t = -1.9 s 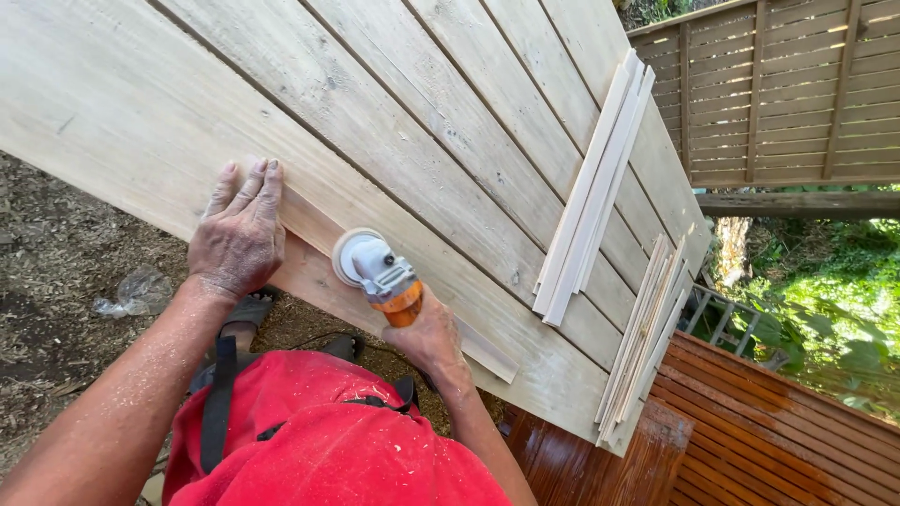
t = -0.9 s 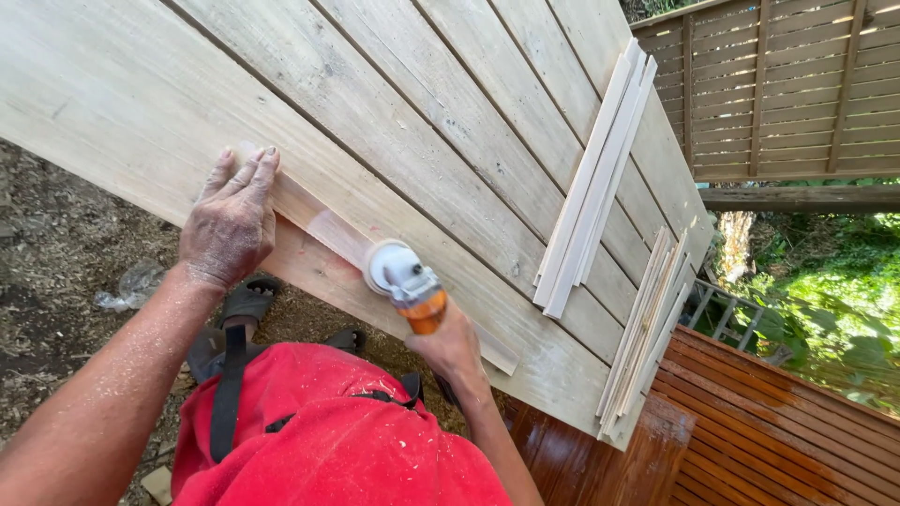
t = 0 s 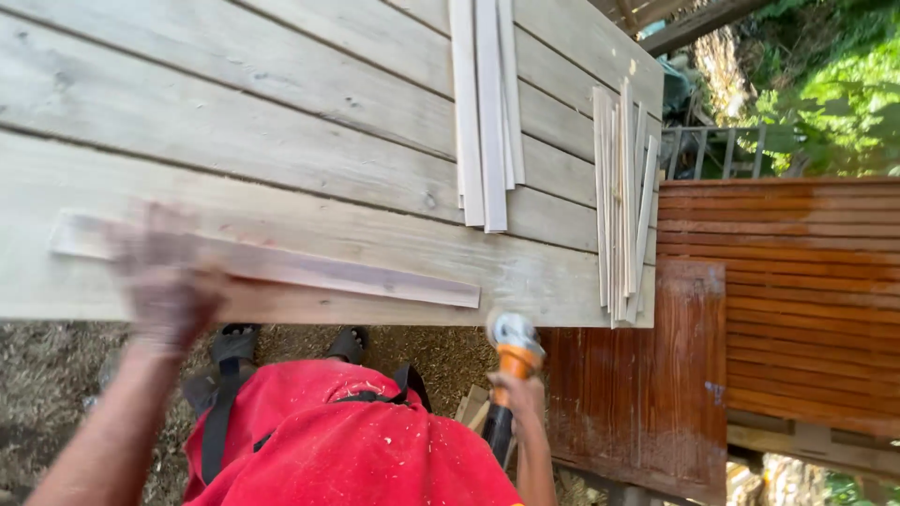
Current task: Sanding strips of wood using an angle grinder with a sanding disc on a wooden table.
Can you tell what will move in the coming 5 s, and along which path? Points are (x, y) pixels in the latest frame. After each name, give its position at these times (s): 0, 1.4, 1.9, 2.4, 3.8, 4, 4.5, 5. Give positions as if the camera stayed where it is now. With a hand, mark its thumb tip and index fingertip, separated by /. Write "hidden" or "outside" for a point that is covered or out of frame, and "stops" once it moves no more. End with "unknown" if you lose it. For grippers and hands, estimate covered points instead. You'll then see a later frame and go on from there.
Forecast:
orange and silver angle grinder: (513, 368) (379, 306) (461, 328) (482, 339) (530, 373) (517, 354) (428, 309) (422, 305)
thin wood strip with pinkish-brown grain: (267, 264) (242, 252) (271, 252) (276, 261) (295, 275) (309, 279) stops
left hand: (207, 249)/(188, 210) (283, 266)/(232, 208) (299, 261)/(240, 205) (278, 272)/(232, 208) (310, 289)/(290, 266) (309, 292)/(293, 256) (200, 282)/(171, 236) (184, 278)/(164, 237)
right hand: (493, 377)/(504, 372) (378, 344)/(399, 308) (446, 356)/(466, 337) (465, 361)/(481, 350) (510, 380)/(519, 378) (500, 370)/(508, 365) (421, 351)/(445, 314) (424, 345)/(436, 320)

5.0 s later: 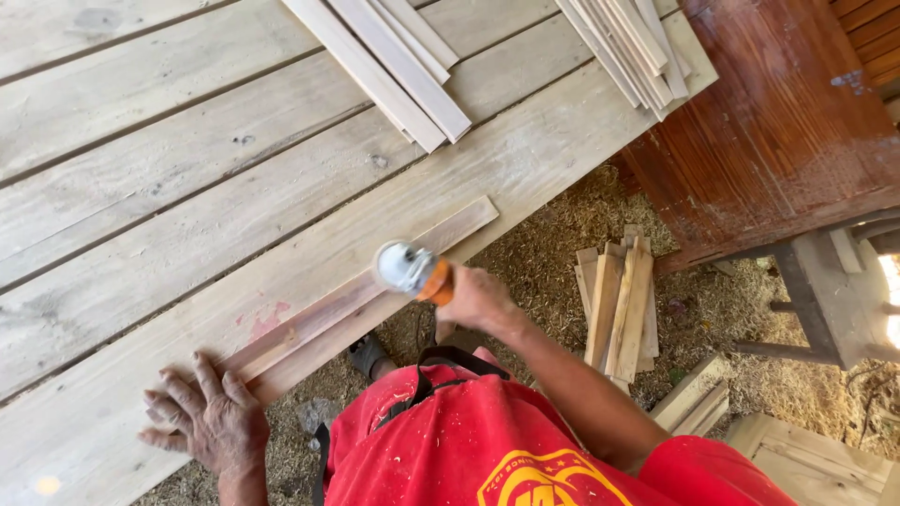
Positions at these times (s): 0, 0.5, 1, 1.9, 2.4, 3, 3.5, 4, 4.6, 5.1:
orange and silver angle grinder: (425, 275) (514, 237) (518, 250) (439, 281) (500, 248) (588, 281) (517, 268) (351, 303) (465, 230) (518, 213)
thin wood strip with pinkish-brown grain: (330, 309) (334, 314) (332, 317) (331, 306) (323, 317) (352, 325) (274, 303) (310, 295) (311, 304) (312, 304)
left hand: (230, 373)/(192, 356) (233, 378)/(196, 365) (234, 375)/(197, 358) (241, 367)/(201, 350) (226, 375)/(189, 358) (373, 289)/(354, 287) (270, 330)/(281, 346) (231, 336)/(177, 328) (267, 343)/(181, 332) (265, 344)/(179, 335)
right hand: (446, 312)/(448, 278) (520, 268)/(530, 242) (518, 284)/(532, 263) (456, 319)/(458, 274) (510, 283)/(514, 252) (570, 300)/(575, 287) (502, 299)/(505, 284) (383, 337)/(381, 288) (478, 265)/(481, 232) (521, 249)/(533, 229)

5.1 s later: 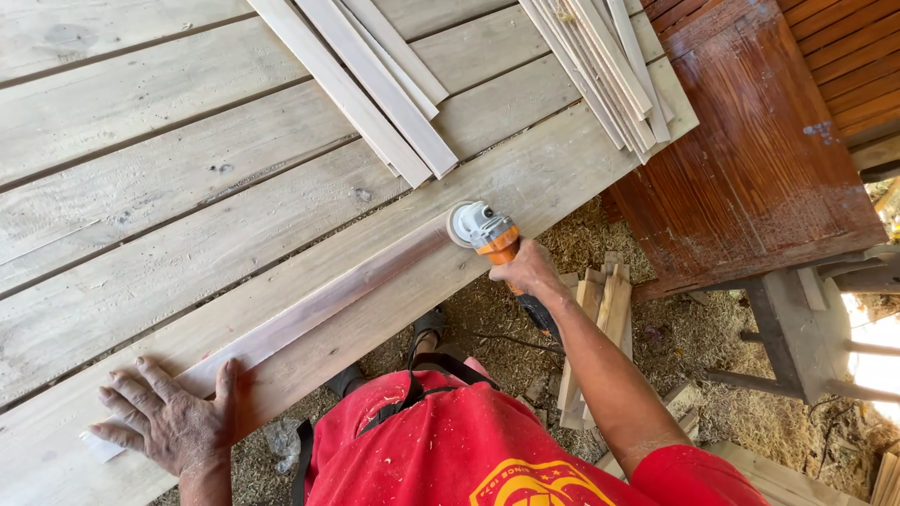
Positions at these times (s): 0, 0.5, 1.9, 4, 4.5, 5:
orange and silver angle grinder: (495, 240) (441, 277) (496, 245) (621, 379) (632, 342) (644, 302)
thin wood strip with pinkish-brown grain: (281, 329) (284, 324) (286, 324) (359, 95) stops
thin pale wood strip: (613, 53) (613, 53) (613, 53) (613, 53) (608, 57) (717, 69)
left hand: (229, 372)/(134, 362) (231, 361)/(140, 357) (223, 361)/(136, 359) (531, 150)/(512, 133) (567, 168)/(569, 172) (540, 115)/(542, 98)
right hand: (497, 277)/(509, 256) (450, 314)/(458, 287) (499, 279)/(512, 258) (602, 382)/(607, 385) unknown

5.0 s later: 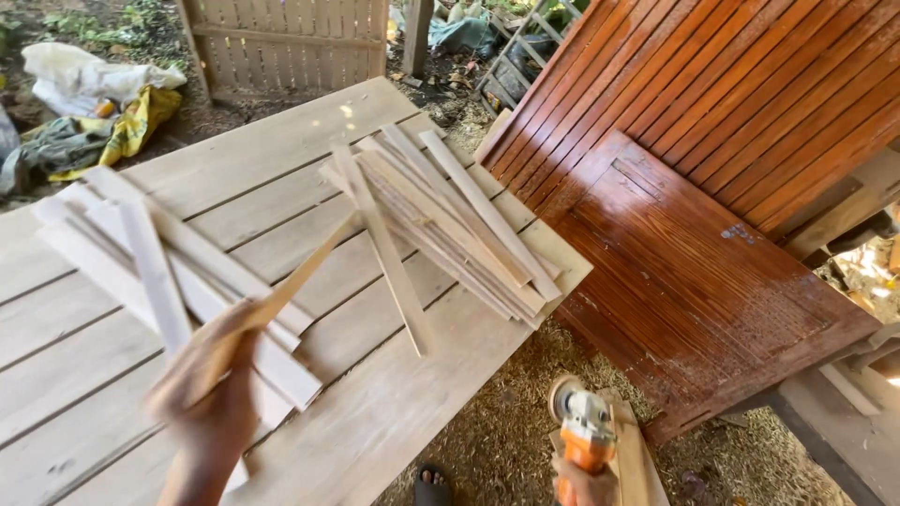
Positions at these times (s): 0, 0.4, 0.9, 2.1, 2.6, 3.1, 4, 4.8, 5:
orange and silver angle grinder: (585, 439) (487, 428) (415, 421) (344, 454) (392, 423) (295, 473) outside (358, 395) (403, 374)
thin pale wood strip: (267, 306) outside outside hidden outside outside outside outside outside
left hand: (253, 333)/(250, 316) outside outside unknown
right hand: (559, 462)/(573, 436) (467, 456)/(477, 450) (408, 461)/(428, 427) (347, 501)/(363, 452) (388, 468)/(408, 433) outside/(321, 463) outside (367, 437)/(381, 405) (397, 415)/(415, 387)

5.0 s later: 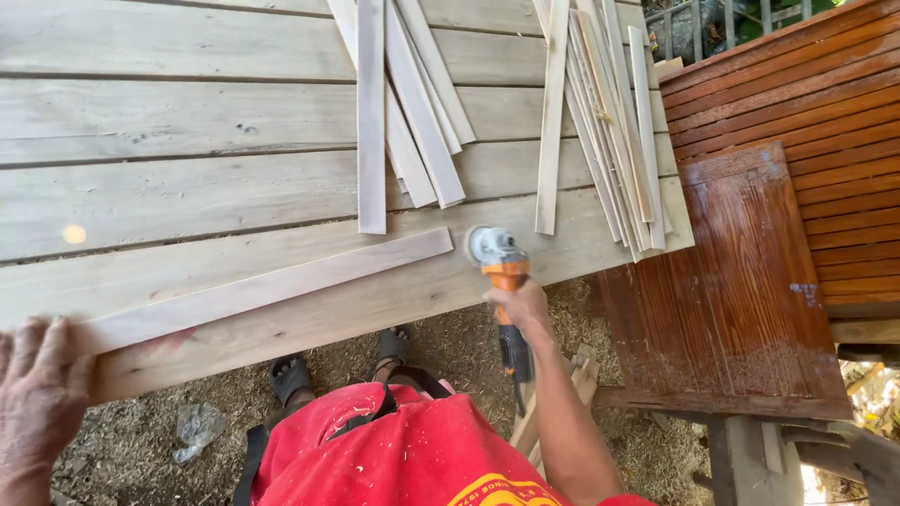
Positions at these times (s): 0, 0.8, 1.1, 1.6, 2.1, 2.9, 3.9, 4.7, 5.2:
orange and silver angle grinder: (503, 273) (446, 294) (296, 322) (328, 315) (426, 289) (516, 271) (403, 297) (513, 340) (355, 327)
thin pale wood strip: (253, 291) (275, 299) (271, 305) (267, 302) (268, 298) (280, 297) (304, 291) (182, 311) (237, 328)
left hand: (91, 348)/(52, 315) (121, 337)/(112, 327) (124, 339)/(112, 318) (146, 338)/(107, 326) (142, 338)/(93, 327) (140, 339)/(90, 332) (236, 308)/(218, 274) (236, 305)/(244, 315) (240, 329)/(173, 297)
right hand: (486, 302)/(501, 289) (438, 331)/(462, 311) (311, 361)/(316, 310) (342, 356)/(349, 305) (431, 327)/(443, 291) (501, 298)/(516, 286) (407, 344)/(420, 318) (491, 365)/(497, 355) (370, 372)/(385, 325)

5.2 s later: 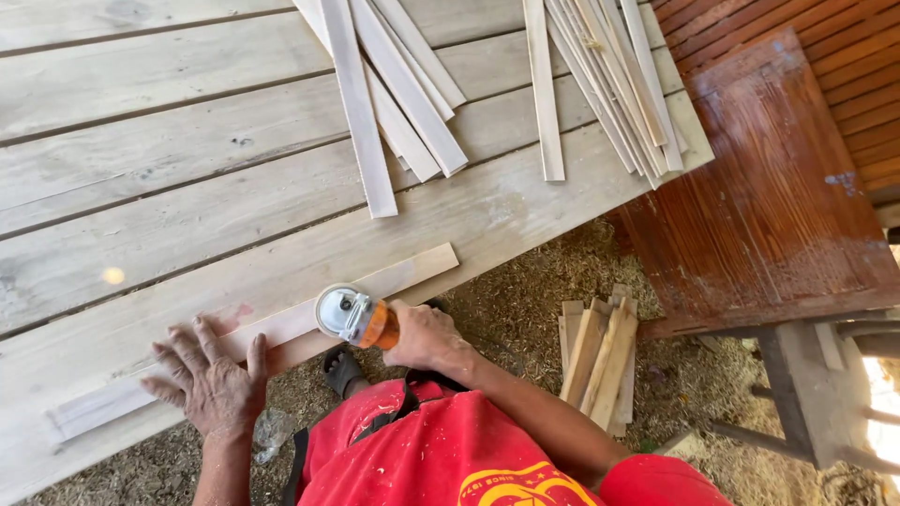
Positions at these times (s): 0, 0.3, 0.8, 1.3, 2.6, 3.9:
orange and silver angle grinder: (366, 319) (422, 297) (463, 282) (491, 267) (520, 283) (482, 272)
thin pale wood strip: (256, 339) (255, 339) (251, 344) (260, 337) (257, 350) (284, 345)
left hand: (257, 341)/(190, 322) (265, 340)/(191, 322) (263, 348)/(190, 326) (267, 341)/(192, 328) (217, 367)/(190, 340) (300, 343)/(236, 332)
right hand: (387, 359)/(395, 311) (436, 334)/(446, 295) (470, 320)/(481, 286) (490, 303)/(504, 278) (517, 319)/(527, 300) (489, 307)/(496, 277)

